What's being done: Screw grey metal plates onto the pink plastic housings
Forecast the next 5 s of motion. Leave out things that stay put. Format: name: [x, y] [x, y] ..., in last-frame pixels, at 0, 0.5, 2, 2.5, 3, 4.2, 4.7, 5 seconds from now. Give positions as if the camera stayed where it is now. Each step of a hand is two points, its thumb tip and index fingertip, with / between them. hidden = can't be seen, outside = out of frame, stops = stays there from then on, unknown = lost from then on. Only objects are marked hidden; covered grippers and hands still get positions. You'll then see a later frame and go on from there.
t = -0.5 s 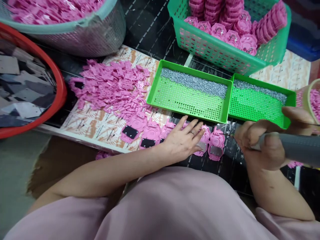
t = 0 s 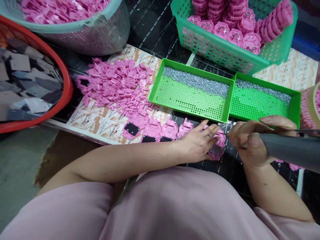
grey electric screwdriver: [285, 148] [280, 98] [304, 152] [317, 163] outside hidden outside outside
pink housing with metal plate: [134, 125] [134, 125] [134, 125] [134, 125] [134, 125] [134, 125] [134, 125] [131, 133]
left hand: [215, 159]/[219, 137] [215, 160]/[218, 137] [214, 159]/[219, 137] [215, 159]/[220, 137] [223, 141]/[221, 140] [217, 160]/[219, 140] [218, 163]/[225, 143] [161, 148]/[166, 132]
right hand: [244, 140]/[269, 125] [255, 92]/[253, 87] [276, 141]/[295, 119] unknown

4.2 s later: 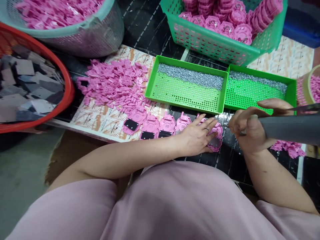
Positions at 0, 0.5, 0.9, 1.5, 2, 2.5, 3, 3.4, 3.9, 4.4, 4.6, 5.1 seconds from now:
pink housing with metal plate: [134, 121] [134, 121] [130, 129] [124, 141] hidden hidden hidden hidden hidden hidden hidden hidden
pink housing with metal plate: [150, 129] [150, 129] [147, 134] [143, 144] hidden hidden hidden hidden hidden hidden hidden hidden
pink housing with metal plate: [166, 127] [166, 127] [166, 127] [161, 144] hidden hidden hidden hidden hidden hidden hidden hidden
pink housing with metal plate: [183, 123] [183, 123] [183, 123] [183, 123] [121, 156] hidden hidden hidden hidden hidden hidden hidden
pink housing with metal plate: [198, 121] [198, 121] [198, 121] [196, 131] [130, 149] hidden hidden hidden hidden hidden hidden hidden
pink housing with metal plate: [215, 138] [215, 138] [215, 138] [206, 134] [132, 149] hidden hidden hidden hidden hidden hidden hidden
stack of pink plastic housings: [266, 11] [266, 11] [266, 11] [266, 11] [266, 11] [266, 11] [266, 11] [254, 19] [252, 19] [253, 16] [253, 17] [256, 15]
left hand: [213, 151]/[216, 132] [215, 153]/[220, 135] [158, 143]/[162, 127] [142, 161]/[154, 156] [108, 175]/[117, 169] [127, 165]/[133, 158] [125, 128]/[124, 114] [147, 133]/[157, 130] [148, 127]/[160, 126] stops

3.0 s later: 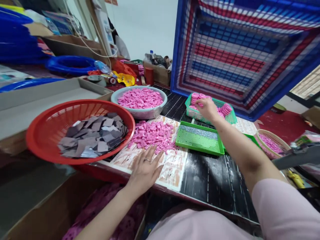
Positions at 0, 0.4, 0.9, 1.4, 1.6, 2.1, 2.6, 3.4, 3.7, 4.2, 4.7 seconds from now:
stack of pink plastic housings: [225, 110] [224, 109] [223, 109] [223, 108] [223, 108] [224, 108] [224, 108] [224, 106] [228, 99] [207, 165] [211, 177]
left hand: [160, 165]/[162, 152] [180, 166]/[187, 164] [179, 162]/[187, 162] [180, 161]/[187, 161] [180, 161]/[187, 162] [181, 159]/[187, 161] [180, 159]/[187, 162] [181, 159]/[187, 161] [180, 161]/[187, 162] [181, 158]/[187, 148] [213, 188]/[213, 164]
right hand: [194, 107]/[195, 105] [225, 112]/[224, 106] [222, 111]/[222, 105] [222, 109]/[225, 104] [222, 109]/[226, 105] [222, 109]/[225, 106] [222, 110]/[224, 106] [222, 108]/[226, 104] [223, 103]/[230, 97] [216, 172]/[208, 167] [219, 187]/[212, 190]

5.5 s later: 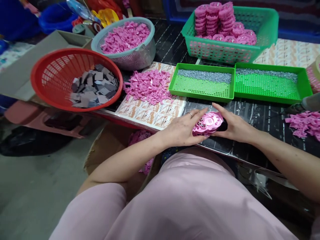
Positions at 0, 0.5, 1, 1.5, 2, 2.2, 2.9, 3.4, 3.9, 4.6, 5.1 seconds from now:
stack of pink plastic housings: [208, 123] [205, 122] [181, 114] [195, 118] [178, 113] [183, 115] [169, 111] [173, 114] [156, 110] [159, 114] [142, 109]
pink plastic housing: hidden hidden [202, 129] [209, 127] [207, 131] stops
pink plastic housing: hidden hidden hidden hidden [232, 135] [230, 134] [214, 138] stops
left hand: [205, 137]/[207, 108] [203, 131]/[200, 103] [180, 123]/[173, 102] [195, 127]/[186, 106] [177, 121]/[170, 106] [184, 123]/[176, 106] [171, 119]/[161, 104] [173, 123]/[166, 107] [159, 117]/[150, 105] [162, 119]/[152, 108] [146, 115]/[134, 107]
right hand: [211, 132]/[210, 102] [210, 133]/[214, 98] [207, 138]/[201, 116] [214, 129]/[205, 120] [240, 137]/[229, 130] [240, 137]/[230, 129] [200, 128]/[190, 124] [194, 129]/[189, 125] [198, 126]/[191, 120] unknown

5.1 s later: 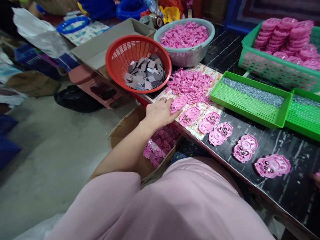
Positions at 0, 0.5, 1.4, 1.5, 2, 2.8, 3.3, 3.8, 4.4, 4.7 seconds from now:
stack of pink plastic housings: [178, 104] [180, 108] [177, 109] [177, 109] [177, 109] [178, 106] [200, 115] [206, 113] [211, 117] [211, 119]
pink plastic housing: [190, 117] [190, 117] [190, 117] [190, 117] [190, 117] [193, 113] [215, 123] [222, 123] [230, 126] [227, 126]
pink plastic housing: [209, 122] [209, 122] [216, 122] [218, 123] [222, 136] [220, 131] [224, 133] [228, 132] [235, 135] [238, 133]
pink plastic housing: [221, 133] [221, 133] [225, 140] [230, 141] [250, 136] [264, 141] [279, 147] [279, 147] [279, 147] [272, 145]
pink plastic housing: [273, 166] [273, 166] [273, 166] [273, 166] [273, 166] [273, 166] [273, 166] [273, 166] outside outside
pink plastic housing: hidden hidden hidden hidden hidden outside outside outside [313, 171] [316, 173]
left hand: [182, 111]/[173, 100] [185, 114]/[175, 98] [214, 130]/[213, 120] [215, 130]/[216, 121] [214, 132]/[227, 135] [187, 135]/[196, 123] [205, 138]/[216, 135] [216, 143]/[228, 132] [228, 146]/[239, 135] [243, 162]/[256, 148]

